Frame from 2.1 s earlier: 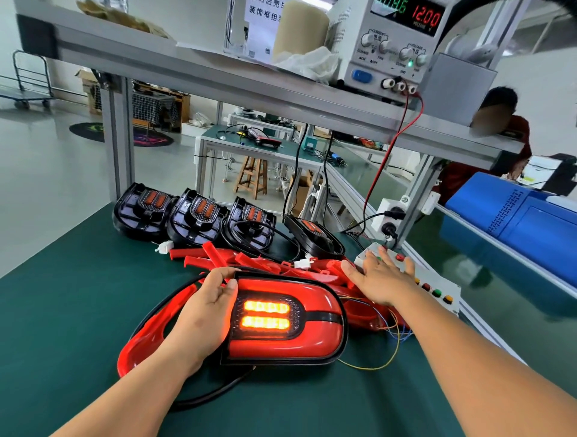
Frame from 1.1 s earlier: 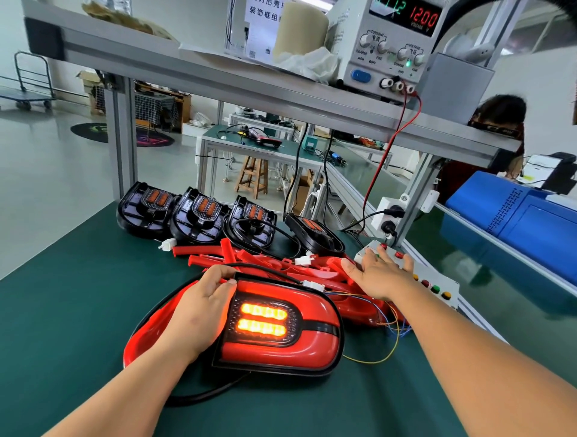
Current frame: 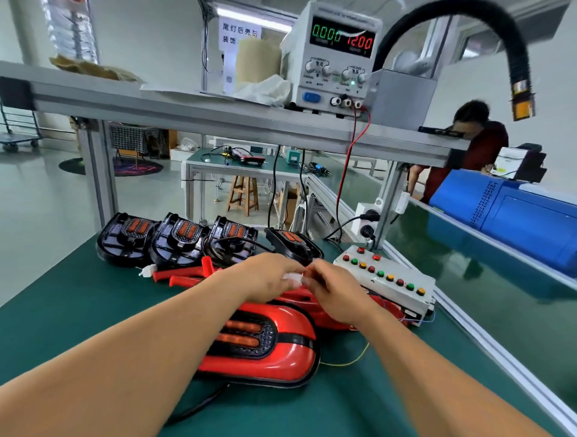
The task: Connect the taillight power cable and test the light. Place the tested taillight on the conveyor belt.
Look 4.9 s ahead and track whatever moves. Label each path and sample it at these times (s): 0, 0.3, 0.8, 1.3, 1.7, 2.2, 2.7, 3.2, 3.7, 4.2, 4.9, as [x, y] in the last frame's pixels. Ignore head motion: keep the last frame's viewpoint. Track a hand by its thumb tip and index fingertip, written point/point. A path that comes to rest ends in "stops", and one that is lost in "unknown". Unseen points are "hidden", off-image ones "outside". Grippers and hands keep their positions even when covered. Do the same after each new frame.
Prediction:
red and black taillight with cable: [257, 342] [257, 342] [257, 342] [256, 340] [258, 340] [274, 286] [260, 273] [234, 268] [153, 150] [263, 255] [447, 287]
white test connector with colored wires: [302, 281] [302, 273] [299, 268] hidden hidden hidden hidden hidden hidden hidden hidden
left hand: [301, 280]/[306, 268] [306, 276]/[307, 264] [286, 263]/[261, 263] [221, 222]/[228, 223] [143, 104]/[158, 100] [40, 117]/[49, 103] [209, 298]/[218, 278] [213, 266]/[209, 256] [116, 159]/[158, 163] [231, 251]/[268, 254] [405, 275]/[419, 274]
right hand: [301, 278]/[306, 282] [298, 273]/[305, 279] [302, 270]/[305, 273] [258, 307]/[270, 307] [248, 312]/[265, 299] [287, 263]/[286, 269] [273, 246]/[271, 273] [273, 233]/[246, 262] [267, 229]/[261, 241] [327, 202]/[262, 211] [513, 244]/[456, 246]

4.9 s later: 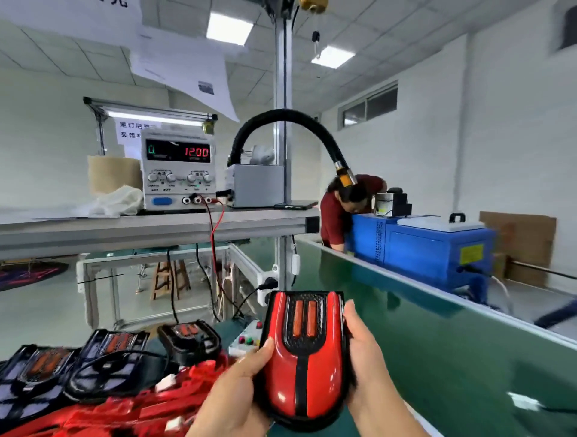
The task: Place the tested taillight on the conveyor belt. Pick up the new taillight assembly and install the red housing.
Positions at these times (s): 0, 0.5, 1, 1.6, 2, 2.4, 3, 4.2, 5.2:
red and black taillight with cable: [305, 356] [383, 293] [385, 285] [361, 289] [419, 308] outside outside outside hidden
left hand: [274, 353]/[289, 346] [368, 281]/[379, 288] [365, 280]/[367, 276] [352, 272]/[350, 277] [400, 291]/[401, 294] [573, 339]/[575, 338] outside outside [131, 408]/[139, 396]
right hand: [341, 301]/[305, 313] [409, 272]/[386, 277] [412, 270]/[394, 271] [378, 296]/[366, 291] [446, 308]/[438, 299] outside outside outside [200, 364]/[213, 381]

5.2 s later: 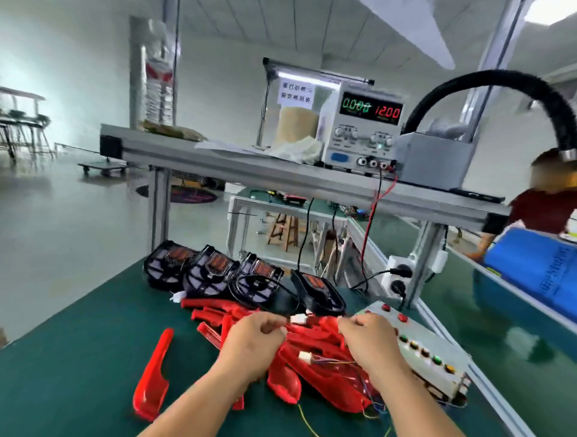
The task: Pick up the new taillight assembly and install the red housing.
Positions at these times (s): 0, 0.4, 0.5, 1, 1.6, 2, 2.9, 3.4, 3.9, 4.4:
black taillight assembly with exposed LED board: [317, 293] [317, 293] [317, 293] [312, 287] [315, 266] [307, 267] [260, 401] [259, 387] stops
red plastic housing piece: hidden hidden hidden hidden hidden hidden hidden [335, 378] [298, 370] [272, 352]
left hand: [284, 327]/[291, 321] [258, 332]/[265, 324] [260, 334]/[269, 324] [266, 332]/[275, 324] [270, 323]/[275, 312] [257, 299]/[284, 318] [232, 344]/[239, 352] [224, 330]/[231, 337] [226, 323]/[239, 329] [213, 319]/[238, 324]
right hand: [339, 319]/[352, 341] [333, 307]/[341, 318] [320, 297]/[333, 312] [297, 298]/[327, 296] [313, 268]/[323, 278] [298, 290]/[315, 276] outside/[302, 394] [346, 389]/[347, 388] [330, 370]/[316, 379] [306, 336]/[296, 352]

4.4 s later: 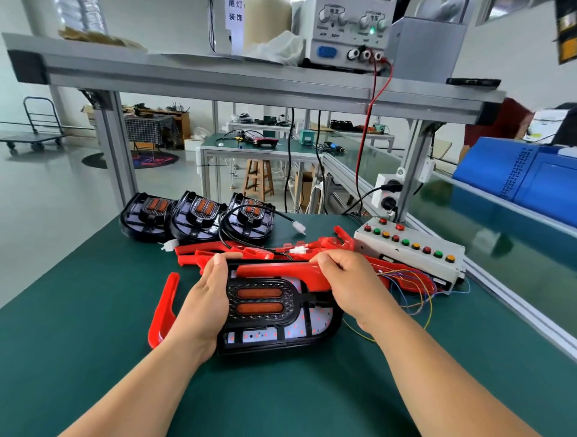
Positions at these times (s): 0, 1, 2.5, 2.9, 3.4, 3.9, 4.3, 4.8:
left hand: [218, 251]/[247, 253] [240, 254]/[251, 261] [255, 265]/[251, 260] [249, 264]/[245, 260] [249, 266]/[246, 259] [250, 266]/[250, 263] [242, 264]/[248, 261] [254, 270]/[247, 262]
right hand: [319, 251]/[310, 269] [304, 276]/[304, 272] [307, 275]/[307, 265] [306, 278]/[305, 257] [308, 289]/[303, 263] [312, 282]/[303, 271] [311, 282]/[301, 271] [314, 279]/[303, 264]

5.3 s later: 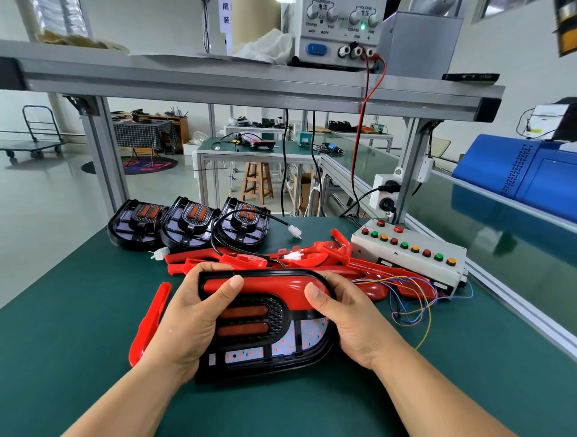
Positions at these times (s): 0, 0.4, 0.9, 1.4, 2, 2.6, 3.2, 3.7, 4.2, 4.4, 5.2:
left hand: [242, 280]/[235, 270] [242, 278]/[237, 271] [241, 275]/[240, 274] [245, 276]/[232, 254] [242, 292]/[247, 270] [242, 290]/[248, 276] [244, 295]/[249, 278] [227, 271]/[241, 250] [234, 280]/[244, 272] [231, 278]/[244, 271] [231, 280]/[234, 269]
right hand: [302, 286]/[291, 273] [308, 277]/[296, 270] [301, 291]/[289, 282] [300, 293]/[297, 276] [313, 276]/[289, 283] [314, 271]/[292, 286] [309, 283]/[291, 283] [307, 282]/[294, 277] [305, 293]/[293, 280] stops

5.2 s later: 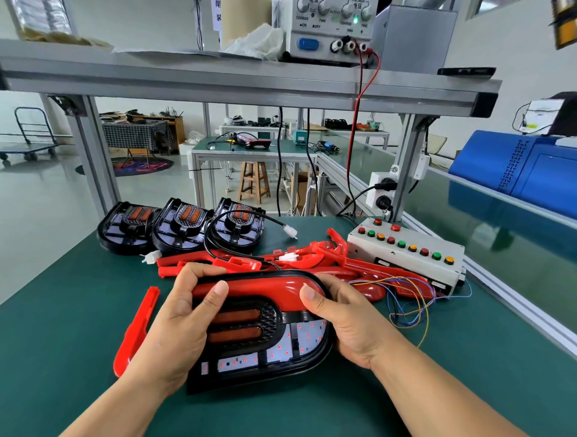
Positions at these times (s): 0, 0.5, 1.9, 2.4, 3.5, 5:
left hand: [222, 285]/[225, 273] [221, 274]/[230, 270] [224, 278]/[228, 272] [219, 280]/[220, 275] [229, 281]/[234, 266] [168, 319]/[129, 305]
right hand: [299, 294]/[290, 285] [298, 286]/[281, 287] [299, 280]/[283, 290] [297, 295]/[286, 286] [295, 295]/[286, 284] [304, 277]/[289, 284]

